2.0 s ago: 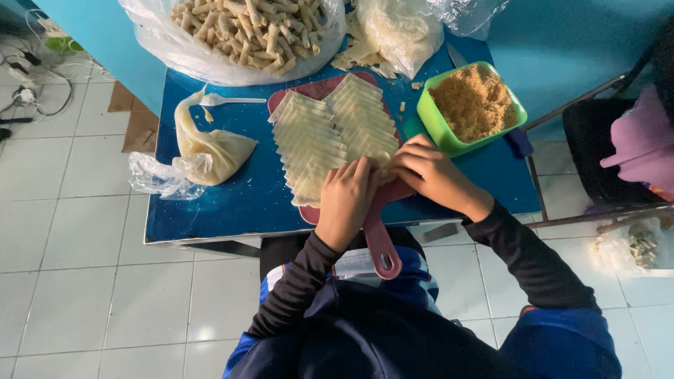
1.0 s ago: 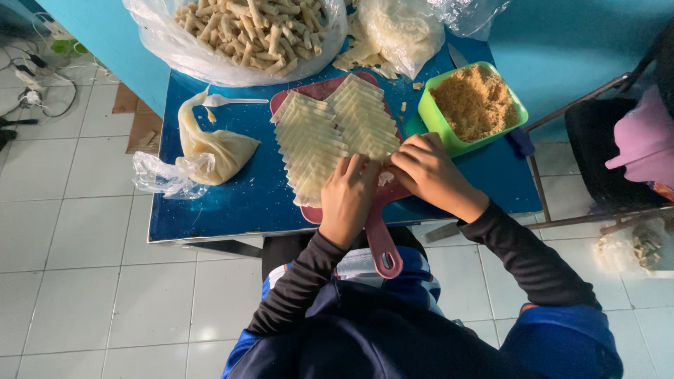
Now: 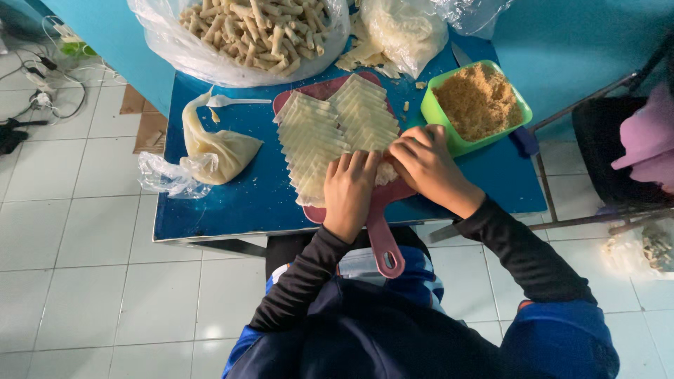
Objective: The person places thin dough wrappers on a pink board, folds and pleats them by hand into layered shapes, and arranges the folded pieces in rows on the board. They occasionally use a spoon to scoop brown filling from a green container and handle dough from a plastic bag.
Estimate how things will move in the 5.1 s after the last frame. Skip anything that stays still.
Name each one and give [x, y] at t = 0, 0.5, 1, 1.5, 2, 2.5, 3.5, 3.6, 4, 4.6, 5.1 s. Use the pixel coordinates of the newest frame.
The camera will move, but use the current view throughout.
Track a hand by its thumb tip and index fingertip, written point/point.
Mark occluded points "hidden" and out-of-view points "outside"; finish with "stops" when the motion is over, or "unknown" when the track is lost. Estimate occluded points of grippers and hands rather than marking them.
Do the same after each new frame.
thin dough wrapper rolled around filling: [384, 171] [382, 153] [387, 126] hidden hidden hidden hidden hidden hidden hidden hidden
left hand: [374, 171]/[376, 152] [367, 171]/[368, 139] [378, 196]/[379, 176] [378, 193]/[379, 174] [374, 189]/[377, 170] [363, 195]/[361, 175] [378, 172]/[350, 165] [379, 173]/[348, 166] [380, 174]/[355, 163] [378, 182]/[362, 159] [379, 177]/[360, 157]
right hand: [395, 162]/[390, 153] [399, 167]/[389, 149] [390, 131]/[394, 124] [443, 81]/[443, 65] [460, 126]/[460, 122] [460, 106]/[463, 105] [393, 160]/[391, 154] [393, 159]/[392, 155] [464, 121]/[466, 118] [474, 120]/[478, 126] [381, 166]/[382, 158]

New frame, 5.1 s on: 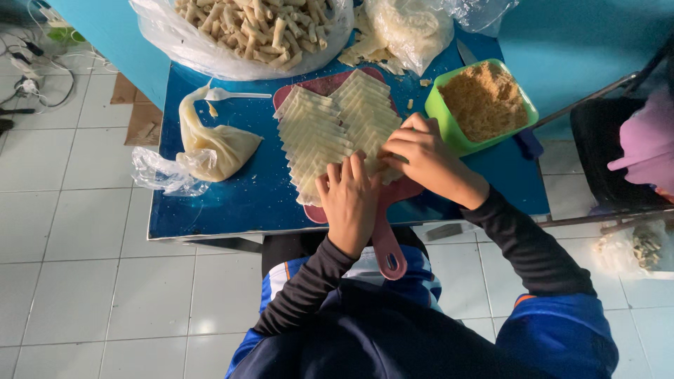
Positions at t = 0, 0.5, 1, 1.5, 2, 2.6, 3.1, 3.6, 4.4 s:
left hand: [380, 176]/[361, 155] [383, 176]/[361, 154] [387, 178]/[370, 154] [382, 183]/[386, 162] [379, 189]/[388, 162] [380, 182]/[380, 154] [382, 183]/[379, 168] [378, 163]/[373, 159] [376, 176]/[378, 160]
right hand: [383, 164]/[384, 156] [392, 166]/[385, 160] [403, 154]/[403, 149] [408, 158]/[412, 152] [407, 162]/[409, 153] [399, 167]/[397, 156] [405, 175]/[389, 163] [394, 172]/[393, 161] [398, 174]/[392, 161]

